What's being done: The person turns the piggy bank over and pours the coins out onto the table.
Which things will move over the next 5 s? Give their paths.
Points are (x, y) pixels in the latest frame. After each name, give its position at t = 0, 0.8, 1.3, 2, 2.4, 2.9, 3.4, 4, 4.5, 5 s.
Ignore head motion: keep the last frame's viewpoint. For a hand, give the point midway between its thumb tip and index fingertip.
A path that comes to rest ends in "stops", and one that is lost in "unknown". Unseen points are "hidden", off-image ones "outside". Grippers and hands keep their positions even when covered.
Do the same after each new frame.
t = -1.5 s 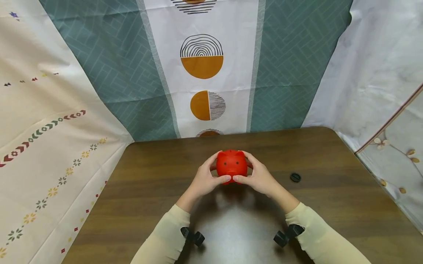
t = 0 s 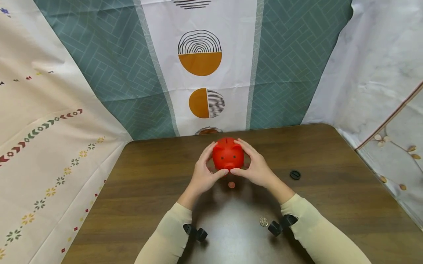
red piggy bank: (228, 154) (230, 152) (230, 153) (231, 145) (232, 157) (232, 150) (233, 148) (232, 147) (232, 159) (232, 158)
right hand: (230, 156) (232, 153) (233, 153) (235, 149) (235, 154) (235, 149) (236, 151) (235, 151) (234, 156) (235, 157)

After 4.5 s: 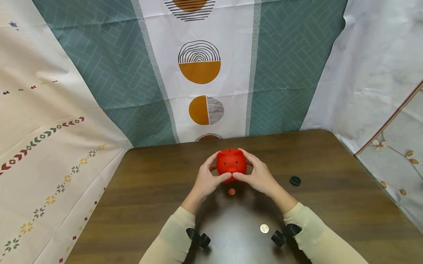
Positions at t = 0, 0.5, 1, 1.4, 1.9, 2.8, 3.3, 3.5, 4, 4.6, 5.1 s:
red piggy bank: (231, 164) (231, 164) (231, 157) (231, 158) (232, 159) (233, 159) (234, 162) (233, 161) (232, 161) (232, 161) (232, 156)
silver coin: hidden hidden (232, 174) (246, 187) stops

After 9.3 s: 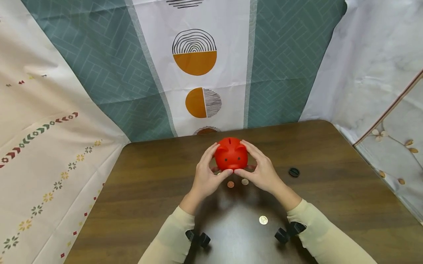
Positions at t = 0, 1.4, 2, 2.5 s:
red piggy bank: (231, 154) (222, 162) (195, 175) (181, 183)
left hand: (224, 157) (216, 163) (189, 177) (175, 184)
right hand: (236, 156) (231, 161) (202, 175) (186, 184)

